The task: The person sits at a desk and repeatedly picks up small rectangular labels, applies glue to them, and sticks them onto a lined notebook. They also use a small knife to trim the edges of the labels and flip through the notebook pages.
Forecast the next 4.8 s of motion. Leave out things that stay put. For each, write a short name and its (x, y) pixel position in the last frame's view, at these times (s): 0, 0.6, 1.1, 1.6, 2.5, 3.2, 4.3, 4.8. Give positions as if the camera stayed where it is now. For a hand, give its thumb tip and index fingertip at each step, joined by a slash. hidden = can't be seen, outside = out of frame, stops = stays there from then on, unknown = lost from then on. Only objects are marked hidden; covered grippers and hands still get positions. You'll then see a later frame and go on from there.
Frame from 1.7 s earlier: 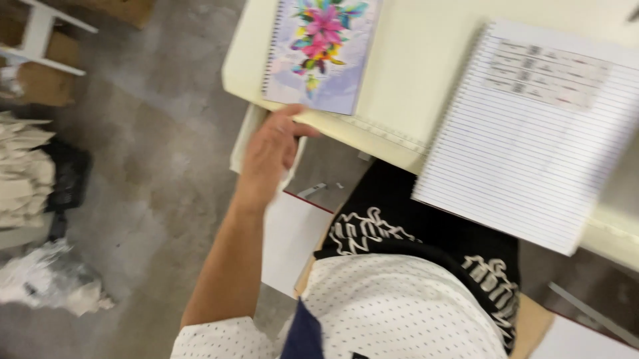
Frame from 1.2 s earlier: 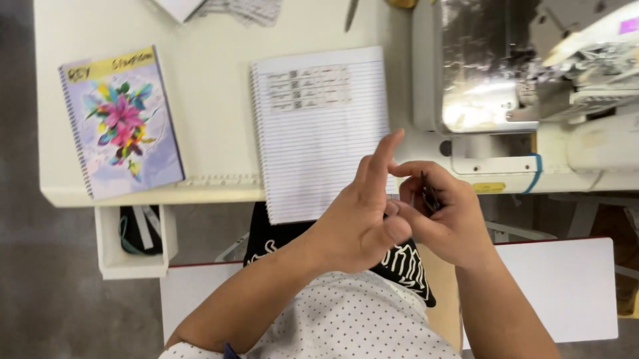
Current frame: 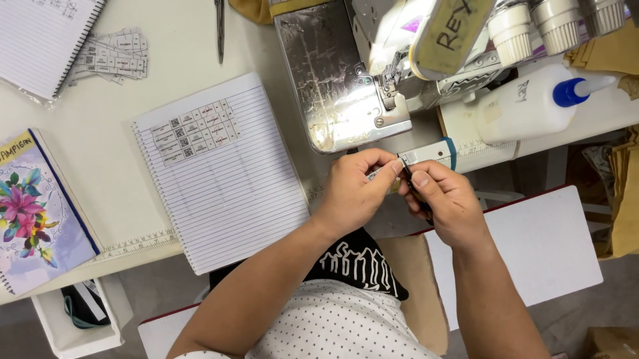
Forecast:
black thread snips: (413, 187) (423, 163) (369, 214) (332, 225) (295, 207) (262, 134) (269, 125) (264, 125)
narrow QR label strip: (391, 167) (403, 163) (317, 197) (279, 201) (217, 228) (199, 157) stops
left hand: (396, 162)/(401, 170) (395, 159)/(403, 161) (300, 162)/(302, 161) (258, 183)/(263, 177) (172, 240)/(175, 240) (161, 171)/(157, 180) (148, 169)/(137, 165) (163, 167)/(144, 161)
right hand: (418, 171)/(400, 184) (427, 145)/(415, 160) (341, 216)/(335, 209) (304, 242)/(301, 226) (267, 221)/(272, 221) (236, 143)/(247, 132) (241, 135)/(252, 120) (239, 141)/(249, 124)

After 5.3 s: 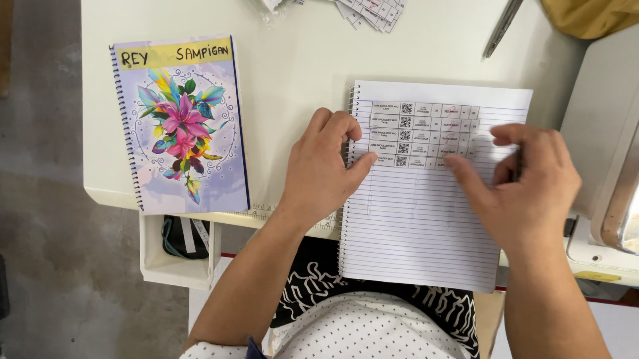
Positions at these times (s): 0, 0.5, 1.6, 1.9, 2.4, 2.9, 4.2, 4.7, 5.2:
black thread snips: (518, 165) (492, 136) (506, 141) (533, 157) (512, 176) (536, 205) (596, 313) outside outside
narrow QR label strip: hidden hidden hidden hidden hidden hidden (511, 289) outside outside
left hand: (370, 156)/(355, 142) (369, 157)/(356, 141) (394, 146)/(368, 115) (362, 140)/(343, 119) (375, 142)/(341, 117) (363, 12)/outside outside/(517, 348) outside outside
right hand: (454, 155)/(498, 139) (430, 163)/(493, 113) (448, 157)/(511, 116) (489, 156)/(526, 126) (495, 167)/(494, 150) (513, 184)/(525, 220) (519, 294)/(541, 291) (619, 334)/outside outside

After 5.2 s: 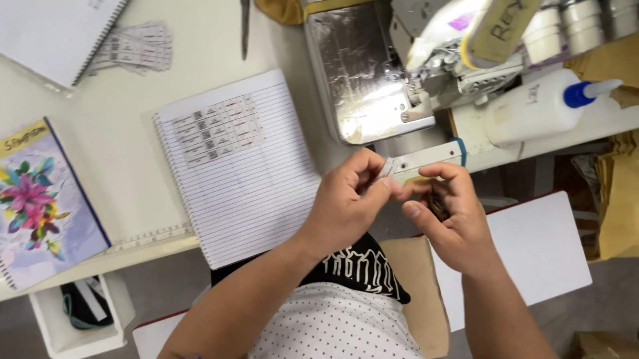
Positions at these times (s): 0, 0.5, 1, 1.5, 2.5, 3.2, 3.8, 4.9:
black thread snips: (437, 204) (440, 190) (437, 175) (438, 191) (290, 151) (288, 144) (295, 139) (295, 136)
narrow QR label strip: (385, 170) (409, 168) (413, 165) (395, 174) (217, 178) (223, 162) stops
left hand: (388, 181)/(391, 182) (417, 164)/(423, 175) (423, 157)/(430, 167) (396, 173)/(401, 174) (165, 185)/(170, 185) (180, 168)/(173, 178) (178, 170)/(162, 171) (138, 69)/(136, 46)
right hand: (407, 207)/(421, 176) (442, 176)/(417, 171) (440, 170)/(422, 167) (401, 206)/(413, 173) (265, 162)/(269, 154) (263, 146)/(268, 137) (269, 146)/(275, 131) (264, 146)/(274, 124)

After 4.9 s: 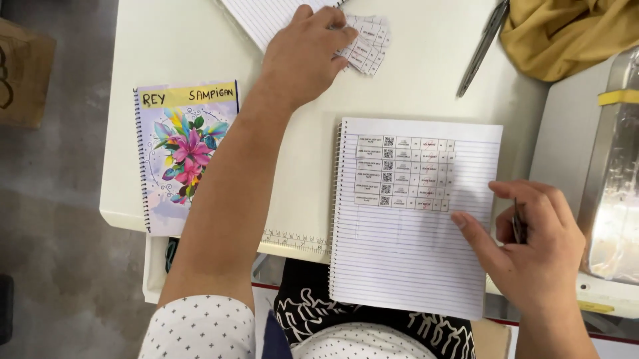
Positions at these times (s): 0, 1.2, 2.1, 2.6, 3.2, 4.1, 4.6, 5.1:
black thread snips: (519, 223) (532, 255) outside (533, 342) (487, 233) (488, 225) (489, 224) (494, 216)
double-row QR label: hidden (381, 66) outside (479, 335) (391, 224) (391, 213) stops
left hand: (343, 61)/(353, 35) (349, 69)/(348, 86) (620, 352)/(613, 355) (464, 314)/(463, 300) (351, 218)/(354, 218) (351, 206)/(348, 212) (351, 204)/(347, 211) (351, 206)/(335, 201)
right hand: (463, 210)/(492, 195) (476, 247)/(493, 231) (573, 344)/(596, 328) (484, 338)/(493, 332) (438, 226)/(456, 221) (437, 218)/(461, 208) (437, 217)/(462, 208) (444, 214)/(474, 195)

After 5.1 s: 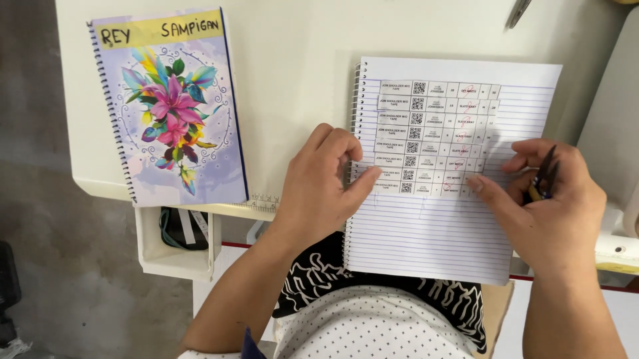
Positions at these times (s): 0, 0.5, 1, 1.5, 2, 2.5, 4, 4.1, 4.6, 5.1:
black thread snips: (542, 179) (532, 171) (512, 167) (555, 173) (539, 195) (542, 200) (568, 285) (571, 276) (509, 241) (491, 222)
double-row QR label: (425, 182) (425, 183) (424, 183) (415, 190) stops
double-row QR label: hidden hidden hidden hidden hidden hidden (470, 263) (465, 258) (410, 236) (407, 209)
left hand: (374, 171)/(355, 165) (389, 176)/(360, 150) (395, 181)/(359, 131) (359, 167)/(332, 121) outside outside (444, 267)/(436, 215) (435, 267)/(432, 229) (367, 239)/(366, 244) (361, 200)/(357, 205)
right hand: (479, 177)/(519, 154) (469, 176)/(516, 146) (440, 188)/(515, 133) (508, 178)/(558, 145) (494, 193)/(543, 154) (499, 196)/(537, 153) (506, 280)/(506, 267) (505, 267)/(511, 256) (457, 232)/(467, 234) (445, 211)/(462, 218)

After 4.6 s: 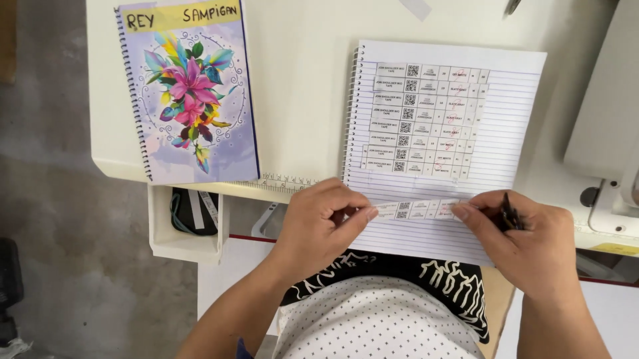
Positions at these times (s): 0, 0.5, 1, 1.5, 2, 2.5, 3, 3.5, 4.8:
black thread snips: (511, 214) (494, 198) (493, 195) (496, 193) (522, 181) (532, 173) (511, 175) (591, 238) outside
double-row QR label: (415, 210) (412, 186) (411, 184) (412, 184) (413, 184) (414, 186) (413, 188) hidden (410, 190)
left hand: (374, 210)/(374, 215) (368, 175)/(364, 181) (364, 174)/(358, 183) (366, 174)/(357, 184) (358, 172)/(345, 164) (365, 174)/(337, 133) (394, 185)/(358, 131) (534, 180)/(533, 81) (383, 256)/(366, 214)
right hand: (461, 208)/(471, 210) (449, 190)/(465, 197) (448, 187)/(468, 196) (449, 187)/(470, 194) (459, 189)/(498, 180) (469, 187)/(526, 153) (437, 192)/(511, 146) (526, 243)/(583, 205) outside

